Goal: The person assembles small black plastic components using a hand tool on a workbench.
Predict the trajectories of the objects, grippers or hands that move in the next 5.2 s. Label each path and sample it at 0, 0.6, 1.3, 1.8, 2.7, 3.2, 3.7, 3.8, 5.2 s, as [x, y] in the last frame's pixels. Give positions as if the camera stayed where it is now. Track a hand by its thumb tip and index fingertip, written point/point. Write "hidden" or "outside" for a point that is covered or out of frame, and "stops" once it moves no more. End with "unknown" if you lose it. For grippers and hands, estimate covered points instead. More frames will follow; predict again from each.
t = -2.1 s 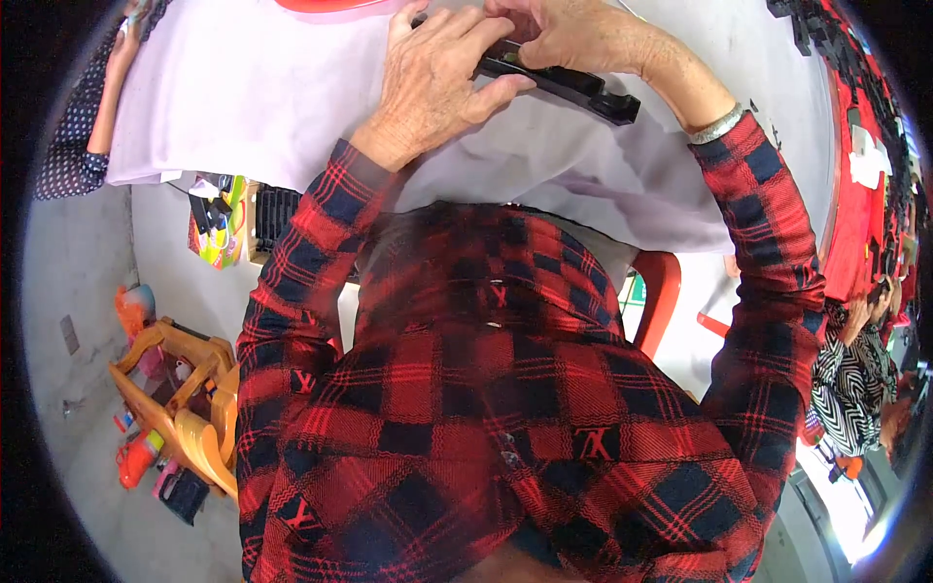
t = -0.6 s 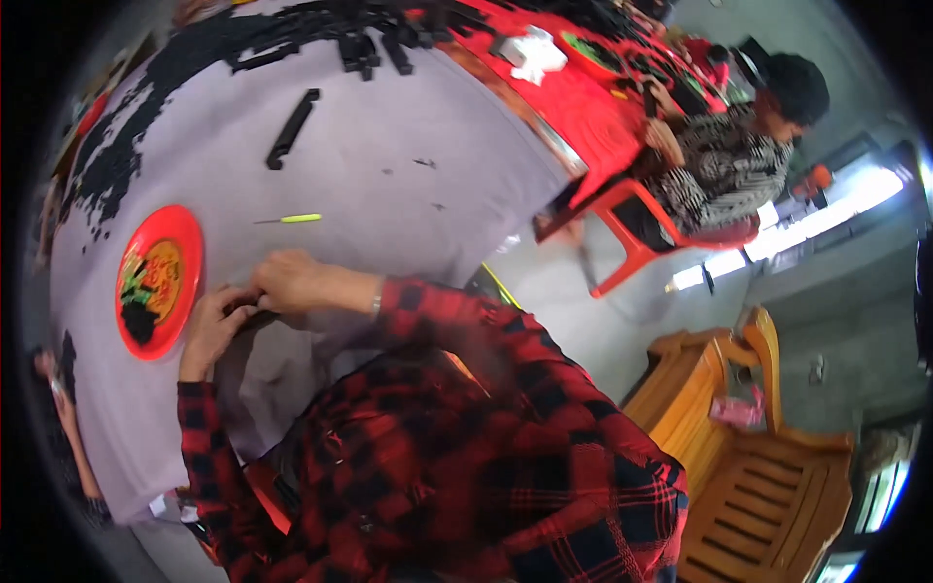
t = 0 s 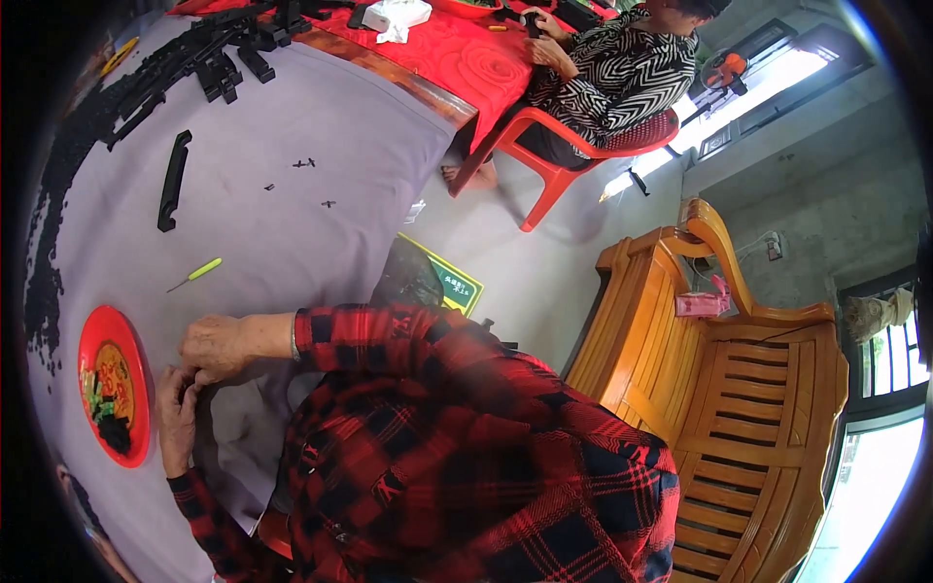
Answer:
black plastic spirit level body: [192, 376] [206, 387] [206, 382] [204, 388] [205, 404] [212, 365] stops
yellow-green handled awl: [197, 273] [197, 273] [197, 273] [197, 273] [193, 267] [195, 262] [208, 246] [196, 259] [198, 357]
left hand: [191, 384]/[186, 378] [205, 400]/[200, 384] [211, 394]/[203, 377] [205, 396]/[202, 378] [205, 424]/[183, 405] [218, 391]/[200, 375] [222, 393]/[190, 381] stops
right hand: [201, 387]/[199, 379] [219, 388]/[211, 381] [216, 375]/[209, 367] [213, 377]/[206, 369] [189, 285]/[187, 284] [201, 257]/[198, 257] [200, 252]/[195, 257] [190, 260]/[186, 263] [141, 294]/[179, 334]

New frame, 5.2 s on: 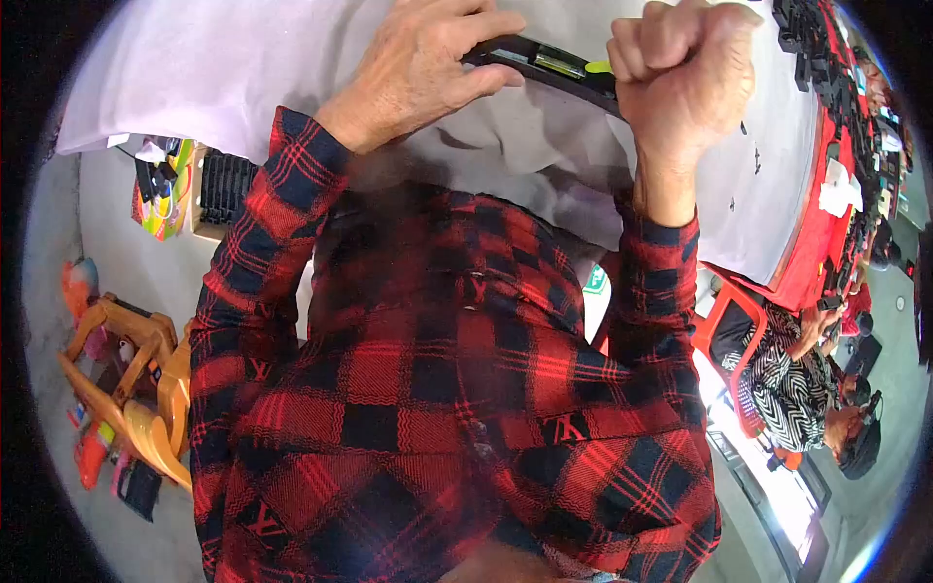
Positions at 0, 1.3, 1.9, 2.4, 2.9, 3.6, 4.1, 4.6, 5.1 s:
yellow-green handled awl: [605, 67] [565, 50] [559, 59] [569, 51] [570, 56] [653, 49] [714, 92] stops
left hand: [502, 77]/[507, 29] [507, 78]/[508, 35] [512, 77]/[510, 34] [512, 78]/[505, 35] [508, 77]/[503, 35] [501, 65]/[501, 25] outside/[402, 549] outside outside
right hand: [736, 13]/[665, 54] outside/[653, 35] outside/[631, 30] outside/[657, 39] outside/[654, 38] [781, 15]/[749, 46] [647, 24]/[674, 19] [634, 15]/[648, 30] [630, 12]/[649, 28]

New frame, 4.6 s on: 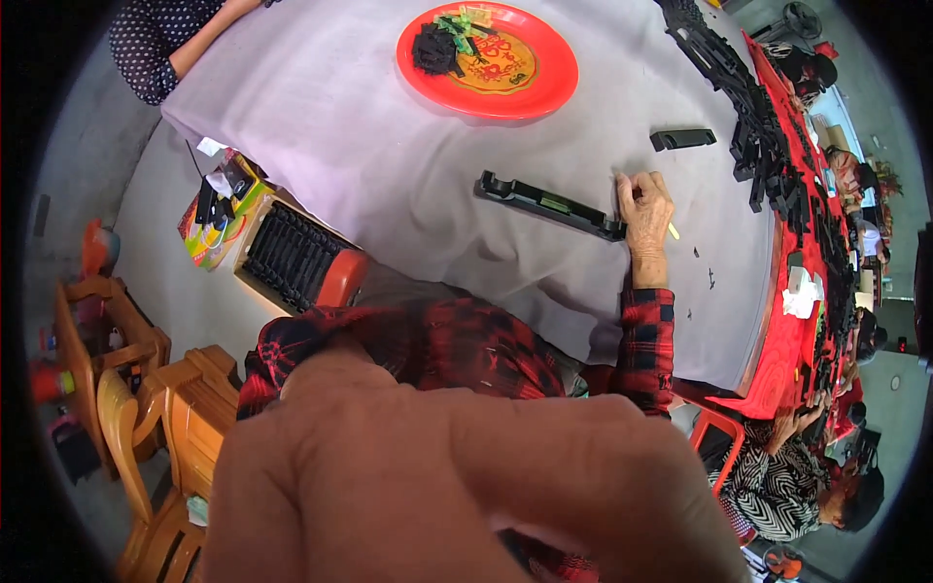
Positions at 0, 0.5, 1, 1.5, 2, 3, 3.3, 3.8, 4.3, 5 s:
small black plastic cover strip: hidden hidden hidden hidden hidden [469, 23] [556, 135] [583, 186] [575, 216] [573, 216]
left hand: [516, 482]/[494, 403] [502, 434]/[506, 374] [460, 166]/[471, 136] [427, 36]/[430, 24] [444, 31]/[442, 21] [450, 25]/[458, 14] [530, 131]/[546, 112] [565, 186]/[590, 152] [526, 216]/[538, 192] [531, 221]/[546, 194]
right hand: [618, 174]/[628, 186] [616, 172]/[629, 184] [619, 176]/[632, 189] [614, 182]/[625, 182] [612, 187]/[622, 188] [614, 184]/[622, 187] [629, 165]/[627, 168] [604, 188]/[597, 192] [587, 209]/[585, 220] [584, 210]/[585, 229]

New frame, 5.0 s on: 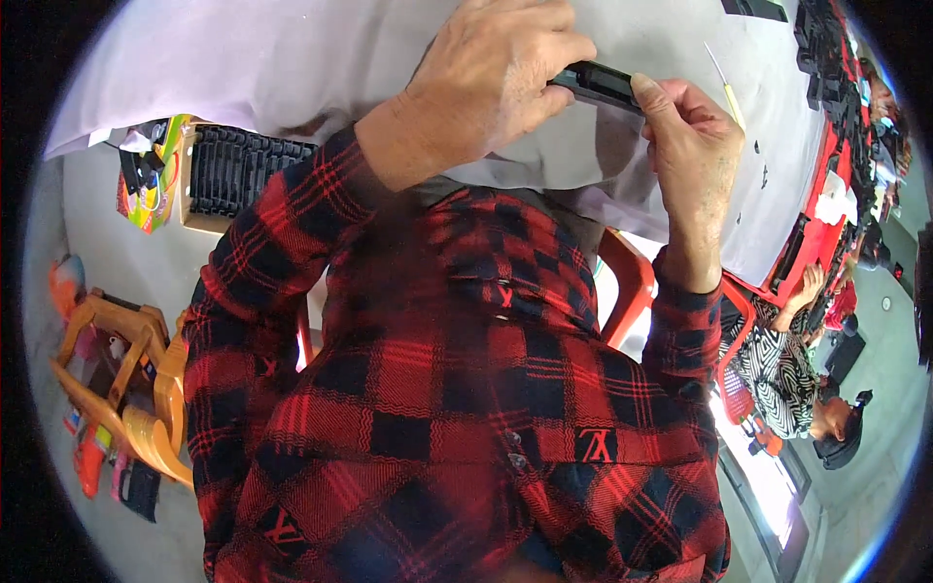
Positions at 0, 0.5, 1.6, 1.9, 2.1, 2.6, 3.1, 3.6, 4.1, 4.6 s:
black plastic spirit level body: [583, 79] [580, 77] [611, 89] [612, 87] [617, 84] [598, 90] [596, 65] [582, 56] [574, 53] [566, 68]
left hand: [557, 94]/[581, 56] [566, 96]/[600, 46] [528, 105]/[591, 85] [529, 103]/[590, 81] [530, 100]/[591, 79] [528, 111]/[570, 91] [534, 84]/[570, 68] [532, 81]/[562, 63] [521, 75]/[547, 50] [525, 81]/[550, 62]
right hand: [635, 80]/[632, 104] [642, 78]/[647, 96] [584, 137]/[620, 91] [578, 130]/[626, 88] [617, 118]/[662, 89] [591, 117]/[600, 91] [592, 95]/[592, 78] [580, 81]/[579, 68] [571, 76]/[572, 65] [578, 88]/[572, 75]

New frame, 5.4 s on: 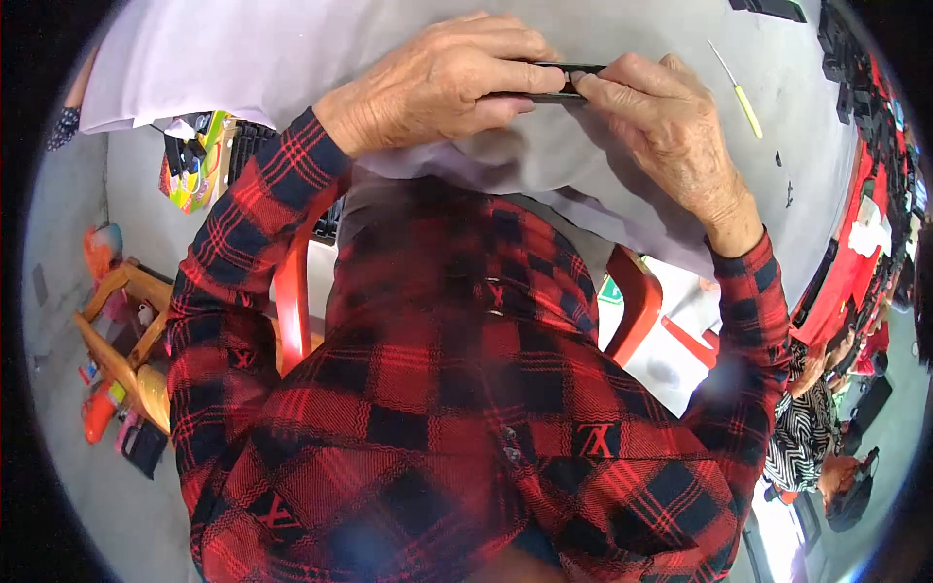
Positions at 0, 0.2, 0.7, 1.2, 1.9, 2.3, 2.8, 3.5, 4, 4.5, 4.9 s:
black plastic spirit level body: [570, 83] [569, 83] [570, 83] [570, 84] [571, 83] [571, 81] [576, 80] [610, 86] [611, 88] [616, 88] [606, 87]
small black plastic cover strip: [570, 80] [569, 80] [570, 82] [570, 81] [571, 82] [571, 78] [580, 76] [616, 85] [617, 91] [622, 85] [621, 83]
left hand: [512, 102]/[557, 80] [508, 103]/[558, 81] [520, 90]/[563, 87] [526, 92]/[564, 93] [526, 100]/[565, 87] [519, 94]/[562, 80] [523, 89]/[561, 80] [558, 114]/[606, 90] [567, 105]/[597, 93] [575, 98]/[609, 86] [578, 98]/[609, 85]
right hand: [601, 109]/[584, 85] [596, 109]/[582, 88] [590, 110]/[580, 89] [592, 110]/[579, 89] [609, 112]/[579, 83] [607, 109]/[578, 82] [606, 112]/[609, 87] [625, 123]/[634, 90] [625, 127]/[627, 94] [658, 117]/[655, 84] [731, 85]/[728, 63]

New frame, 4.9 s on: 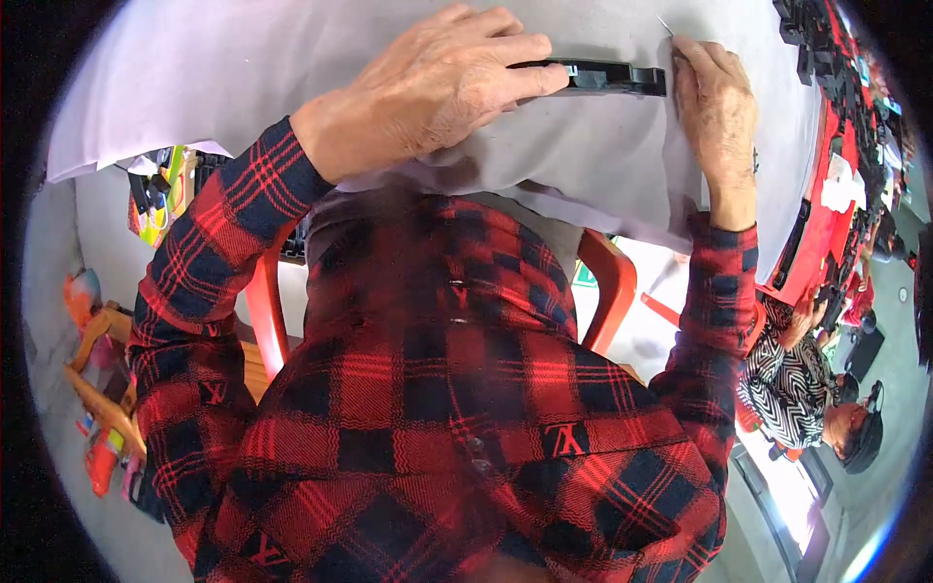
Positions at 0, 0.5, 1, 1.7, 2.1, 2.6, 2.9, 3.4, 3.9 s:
yellow-green handled awl: [672, 35] [680, 37] [658, 90] [589, 69] [577, 70] [596, 68] [621, 79] [660, 100] [681, 101]
right hand: [686, 59]/[681, 37] [689, 52]/[684, 41] [771, 62]/[729, 59] [730, 10]/[674, 65] outside/[665, 58] [750, 35]/[703, 76] [730, 6]/[667, 61] [781, 45]/[737, 89] [780, 67]/[732, 85]

